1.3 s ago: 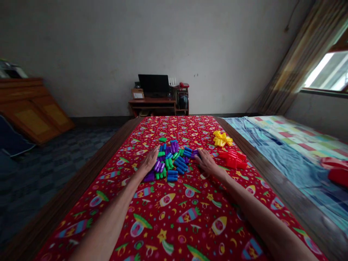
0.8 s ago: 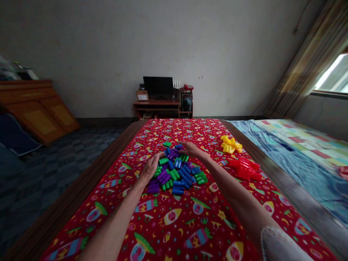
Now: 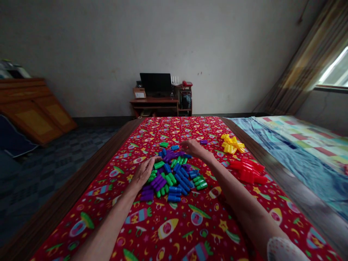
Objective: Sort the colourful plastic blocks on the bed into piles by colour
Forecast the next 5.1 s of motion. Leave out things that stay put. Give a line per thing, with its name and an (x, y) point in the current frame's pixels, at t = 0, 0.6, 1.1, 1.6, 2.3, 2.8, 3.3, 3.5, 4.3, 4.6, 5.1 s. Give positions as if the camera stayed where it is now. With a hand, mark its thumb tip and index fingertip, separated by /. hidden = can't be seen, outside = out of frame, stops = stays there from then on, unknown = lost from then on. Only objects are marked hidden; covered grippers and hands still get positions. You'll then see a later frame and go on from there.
small purple block: (179, 154) (194, 142) hidden hidden hidden hidden hidden hidden hidden hidden hidden
small purple block: hidden hidden hidden (166, 153) (166, 153) (166, 153) (185, 139) (203, 137) hidden hidden hidden
small purple block: hidden hidden hidden hidden hidden hidden (166, 161) (166, 161) (166, 161) (166, 161) (184, 149)
left hand: (155, 158)/(162, 159) (156, 159)/(162, 159) (161, 163)/(160, 162) (155, 158)/(162, 165) stops
right hand: (183, 150)/(181, 148) (196, 144)/(195, 146) (169, 158)/(169, 159) (207, 137)/(207, 139) (195, 134)/(192, 135) (202, 135)/(199, 135) (187, 141)/(187, 144) (204, 137)/(205, 139) (172, 153)/(170, 155) (200, 138)/(199, 139) (166, 161)/(163, 161)

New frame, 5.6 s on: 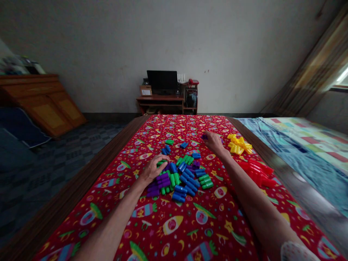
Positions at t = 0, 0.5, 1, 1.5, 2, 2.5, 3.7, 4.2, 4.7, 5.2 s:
purple block: hidden hidden hidden hidden hidden hidden (196, 170) (196, 170) (196, 170) (208, 145)
left hand: (168, 162)/(169, 163) (162, 156)/(164, 155) (163, 157)/(164, 154) (165, 159)/(170, 159) (172, 167)/(171, 165) (172, 164)/(170, 161) (165, 158)/(168, 158) stops
right hand: (206, 139)/(202, 134) (178, 154)/(176, 155) (169, 171)/(167, 171) (171, 170)/(172, 169) (178, 151)/(177, 152) (172, 158)/(174, 161) (196, 166)/(196, 164) (219, 140)/(218, 135) (201, 155)/(198, 157) (208, 149)/(207, 147)

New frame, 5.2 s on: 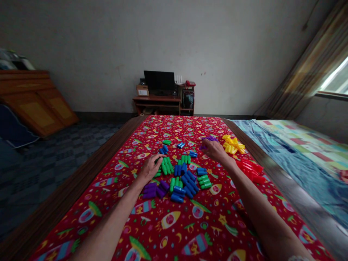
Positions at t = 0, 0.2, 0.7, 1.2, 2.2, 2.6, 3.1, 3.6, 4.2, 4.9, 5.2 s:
purple block: (165, 186) (165, 186) (165, 186) (165, 186) (165, 186) (165, 186) (165, 186) (189, 159) (205, 141) hidden hidden
wide purple block: (150, 191) (150, 191) (150, 191) (150, 191) (150, 191) (150, 191) (150, 191) (150, 191) (150, 191) (190, 149) (203, 135)
wide blue block: (178, 195) (178, 195) (178, 195) (175, 201) stops
left hand: (162, 158)/(165, 159) (163, 158)/(166, 159) (162, 158)/(166, 158) (163, 158)/(167, 159) (163, 158)/(166, 159) (163, 158)/(166, 159) (163, 158)/(166, 159) (160, 156)/(166, 157) (161, 158)/(166, 158) (152, 151)/(154, 151) (153, 152)/(155, 151)
right hand: (204, 150)/(203, 147) (211, 146)/(209, 148) (191, 174)/(185, 174) (188, 178)/(185, 177) (210, 147)/(207, 149) (209, 144)/(207, 147) (200, 149)/(199, 154) (160, 199)/(155, 189) (206, 143)/(204, 139) (146, 198)/(143, 195) (199, 137)/(198, 135)

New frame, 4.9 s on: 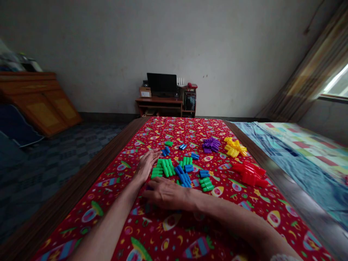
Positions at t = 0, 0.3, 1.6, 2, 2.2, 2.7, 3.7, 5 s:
wide purple block: (191, 152) (205, 137) hidden hidden hidden hidden hidden hidden
wide green block: (206, 184) (206, 184) (206, 184) (206, 184) (203, 187) (193, 194) (221, 174) (221, 174)
small green block: (169, 144) (169, 144) (167, 143) (170, 158) hidden hidden hidden hidden
left hand: (155, 152)/(157, 152) (156, 153)/(157, 152) (153, 152)/(155, 148) (167, 159)/(170, 154) (173, 164)/(177, 164) (168, 186)/(171, 174) (185, 182)/(187, 169) (176, 175)/(179, 170)
right hand: (148, 199)/(145, 196) (201, 139)/(201, 136) (162, 139)/(163, 145) (194, 154)/(188, 152) (194, 173)/(191, 164) (191, 198)/(188, 186) (191, 182)/(188, 175) (222, 163)/(218, 161)

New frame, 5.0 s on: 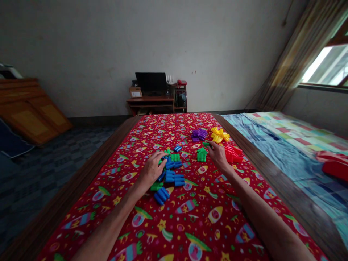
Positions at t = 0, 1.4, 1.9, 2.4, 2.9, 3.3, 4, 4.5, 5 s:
small green block: hidden (153, 174) (158, 162) (201, 149) hidden hidden hidden hidden hidden
small green block: hidden hidden hidden hidden (168, 176) (169, 171) (170, 161) (194, 145) hidden
left hand: (166, 159)/(169, 156) (156, 167)/(155, 162) (162, 165)/(160, 156) (168, 164)/(168, 160) (167, 166)/(167, 160) (175, 169)/(176, 159) (168, 160)/(167, 159) (163, 177)/(163, 173) (157, 180)/(158, 171)
right hand: (205, 147)/(203, 146) (194, 153)/(191, 154) (184, 163)/(178, 158) (200, 149)/(200, 150) (200, 151)/(198, 150) (186, 159)/(182, 156) (193, 141)/(193, 145) (193, 147)/(190, 146) (195, 146)/(195, 149)

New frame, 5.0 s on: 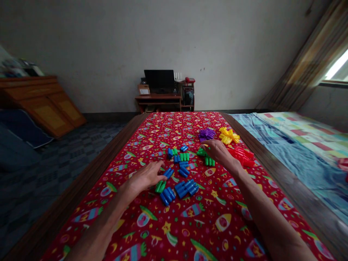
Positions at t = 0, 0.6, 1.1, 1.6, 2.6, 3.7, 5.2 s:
small green block: (160, 186) (176, 165) (202, 151) hidden hidden hidden hidden
small green block: (175, 152) (175, 152) (174, 152) (175, 151) (185, 153) hidden hidden
left hand: (162, 179)/(164, 171) (175, 169)/(175, 164) (173, 154)/(175, 148) (174, 153)/(177, 148) (185, 155)/(185, 145) (178, 148)/(181, 147) (167, 162)/(169, 153)
right hand: (203, 147)/(202, 150) (179, 167)/(179, 167) (204, 156)/(205, 153) (188, 160)/(187, 160) (213, 144)/(214, 150) (224, 151)/(221, 152) (213, 161)/(210, 156)

